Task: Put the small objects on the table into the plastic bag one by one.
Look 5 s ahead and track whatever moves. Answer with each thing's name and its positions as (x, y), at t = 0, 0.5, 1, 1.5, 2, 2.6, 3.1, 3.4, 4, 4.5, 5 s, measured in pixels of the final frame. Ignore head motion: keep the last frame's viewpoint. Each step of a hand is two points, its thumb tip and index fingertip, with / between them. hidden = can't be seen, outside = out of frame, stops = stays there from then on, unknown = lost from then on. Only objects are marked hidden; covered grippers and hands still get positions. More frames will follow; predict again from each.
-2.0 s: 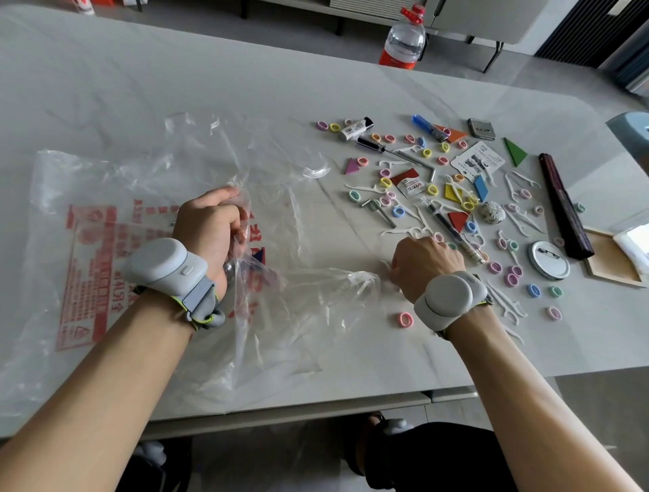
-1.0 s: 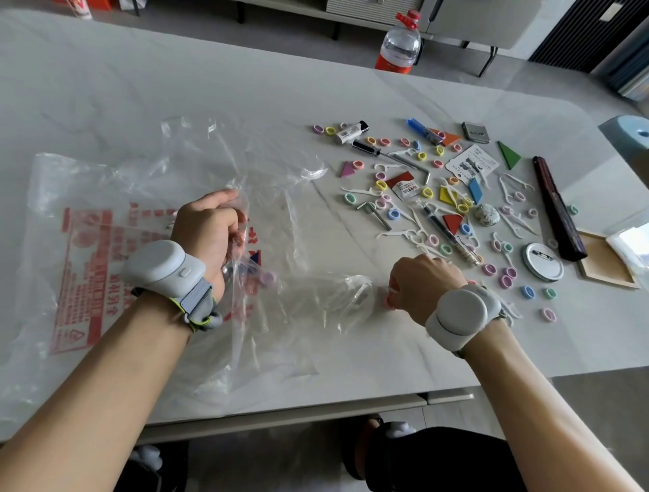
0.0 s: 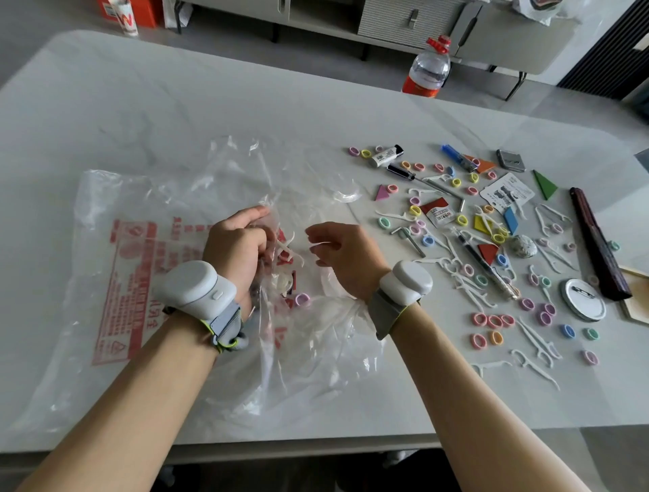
metal hex key: (409, 238) (409, 238) (409, 238) (409, 238) (382, 243) (372, 225) (322, 240) hidden hidden hidden hidden
green plastic ring: (384, 222) (384, 222) (384, 222) (384, 222) (384, 222) (378, 220) (351, 233) (330, 243) (284, 265) stops
pink plastic ring: (392, 189) (392, 189) (392, 189) (392, 189) (392, 189) (392, 189) (392, 189) (392, 189) (392, 189) (382, 188) (370, 188)
left hand: (259, 251)/(275, 207) (268, 250)/(282, 206) (270, 251)/(284, 208) (269, 251)/(282, 208) (268, 252)/(282, 209) (264, 250)/(281, 207) (264, 247)/(278, 204) (258, 245)/(272, 201) (257, 237)/(269, 194) (253, 233)/(265, 193) (253, 232)/(267, 196)
right hand: (321, 248)/(309, 231) (404, 246)/(383, 226) (414, 255)/(413, 255) (407, 229)/(406, 220) (390, 240)/(397, 235) (390, 225)/(388, 219) (317, 239)/(322, 255) (286, 252)/(275, 245) (351, 242)/(344, 235) (371, 187)/(391, 177) (363, 193)/(371, 190)

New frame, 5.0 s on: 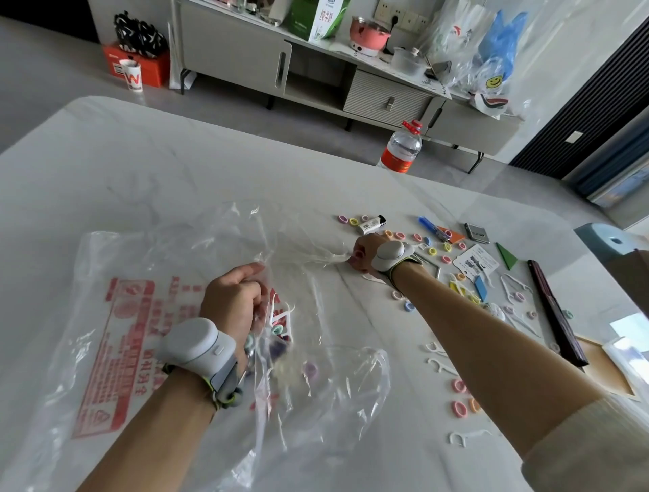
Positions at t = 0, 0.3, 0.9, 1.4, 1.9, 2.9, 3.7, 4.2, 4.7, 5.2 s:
clear plastic bag with red print: (208, 357) (204, 355) (205, 342) (206, 343) (206, 353) (201, 358) (213, 356) (265, 364) (273, 360) (272, 361)
purple plastic ring: (343, 218) (343, 218) (343, 218) (337, 221) (323, 244) (285, 309) hidden hidden hidden hidden
left hand: (254, 299)/(269, 264) (249, 293)/(260, 256) (245, 289)/(258, 253) (247, 289)/(260, 255) (246, 292)/(260, 257) (248, 296)/(265, 261) (272, 313)/(288, 272) (320, 325)/(334, 287) (327, 328)/(340, 290) (323, 330)/(338, 289)
right hand: (351, 259)/(359, 256) (350, 218)/(357, 222) (347, 218)/(350, 217) (337, 219)/(343, 216) (354, 265)/(350, 257) (326, 271)/(299, 287) (335, 353)/(315, 344) (384, 360)/(368, 355) (460, 400)/(473, 399) (486, 424)/(481, 422)

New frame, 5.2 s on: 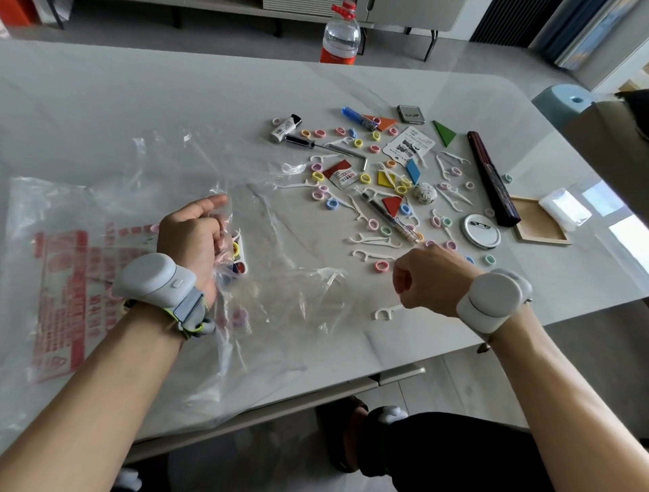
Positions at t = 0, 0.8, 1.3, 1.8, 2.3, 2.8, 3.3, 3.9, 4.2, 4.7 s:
white floss pick: (389, 310) (359, 284) (305, 220) hidden hidden hidden hidden hidden hidden hidden
coral pink plastic ring: (381, 266) (381, 266) (381, 266) (381, 266) (381, 266) (376, 265) (366, 268) (343, 258) stops
left hand: (215, 242)/(228, 197) (213, 245)/(227, 202) (207, 244)/(221, 201) (198, 237)/(215, 195) (201, 243)/(218, 200) (206, 243)/(222, 202) (202, 241)/(219, 200) (200, 241)/(217, 199) stops
right hand: (406, 294)/(401, 293) (365, 289)/(374, 296) (298, 240)/(302, 242) (267, 238)/(244, 240) (382, 249)/(393, 249) (374, 262)/(377, 250) (366, 261)/(372, 238) (358, 253)/(364, 256) (358, 253)/(367, 256) (338, 258)/(344, 259)

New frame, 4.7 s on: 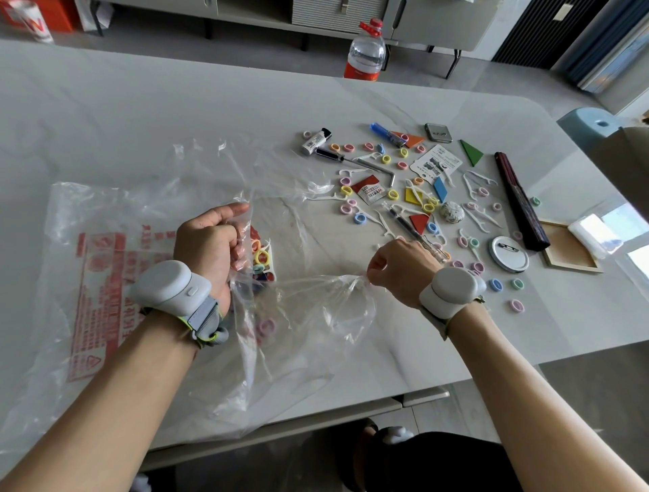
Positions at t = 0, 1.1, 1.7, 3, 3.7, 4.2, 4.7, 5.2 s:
coral pink plastic ring: (372, 274) (268, 235) hidden hidden hidden hidden hidden hidden
left hand: (232, 250)/(251, 209) (233, 242)/(248, 208) (228, 238)/(250, 215) (228, 237)/(248, 208) (224, 235)/(243, 206) (222, 237)/(244, 206) (222, 234)/(243, 207) (220, 230)/(239, 203)
right hand: (366, 273)/(371, 275) (270, 223)/(270, 230) (352, 208)/(355, 188) (290, 234)/(276, 220) (330, 216)/(332, 209) (345, 232)/(343, 230) (294, 228)/(296, 233) (341, 196)/(337, 190)

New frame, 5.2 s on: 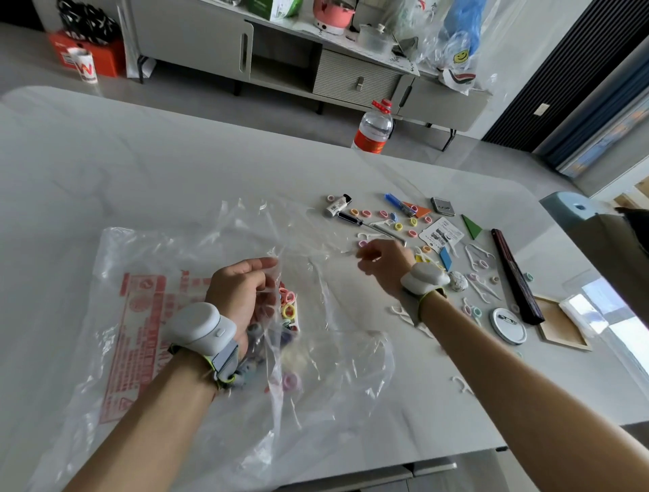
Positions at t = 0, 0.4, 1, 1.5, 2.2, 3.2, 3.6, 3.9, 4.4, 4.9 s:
clear plastic bag with red print: (223, 343) (221, 341) (220, 340) (218, 342) (217, 343) (218, 334) (218, 328) (216, 333) (217, 336) (206, 334)
white lighter with black top: (339, 205) (339, 205) (339, 205) (339, 205) (339, 205) (339, 205) (333, 208) (335, 191) (353, 285) (226, 245)
black-handled screwdriver: (356, 221) (356, 221) (356, 221) (356, 221) (356, 221) (345, 206) (341, 200) (347, 190) (377, 283) (279, 272)
left hand: (261, 286)/(280, 263) (259, 283)/(278, 263) (257, 285)/(277, 263) (258, 285)/(279, 263) (259, 281)/(274, 259) (254, 275)/(273, 254) (249, 274)/(269, 253) (250, 275)/(270, 254) (257, 278)/(276, 255) (246, 271)/(264, 250)
right hand: (362, 260)/(358, 253) (364, 247)/(360, 251) (377, 234)/(374, 228) (374, 225)/(372, 227) (308, 275)/(305, 274) (347, 205)/(345, 196) (351, 211)/(341, 195) (345, 195)/(348, 189) (354, 287)/(361, 296) (278, 278)/(273, 260)

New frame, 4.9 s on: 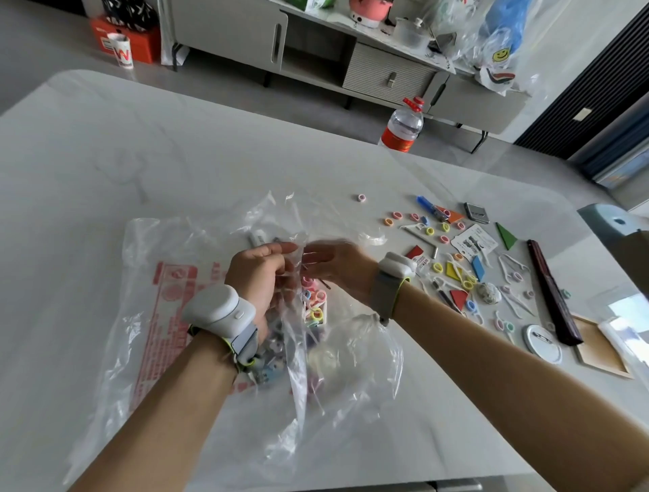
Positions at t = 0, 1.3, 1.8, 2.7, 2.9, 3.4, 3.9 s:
clear plastic bag with red print: (238, 331) (251, 329) (249, 322) (251, 332) (252, 333) (250, 335) (249, 327)
black-handled screwdriver: (309, 271) (270, 241) stops
left hand: (280, 270)/(299, 249) (293, 272)/(312, 253) (292, 272)/(312, 252) (292, 272)/(312, 251) (292, 275)/(313, 252) (296, 275)/(316, 253) (309, 278)/(325, 258)
right hand: (308, 278)/(303, 258) (385, 226)/(374, 214) (383, 227)/(385, 231) (399, 245)/(398, 248) (365, 279)/(365, 276) (352, 284)/(347, 280) (351, 320)/(340, 308)

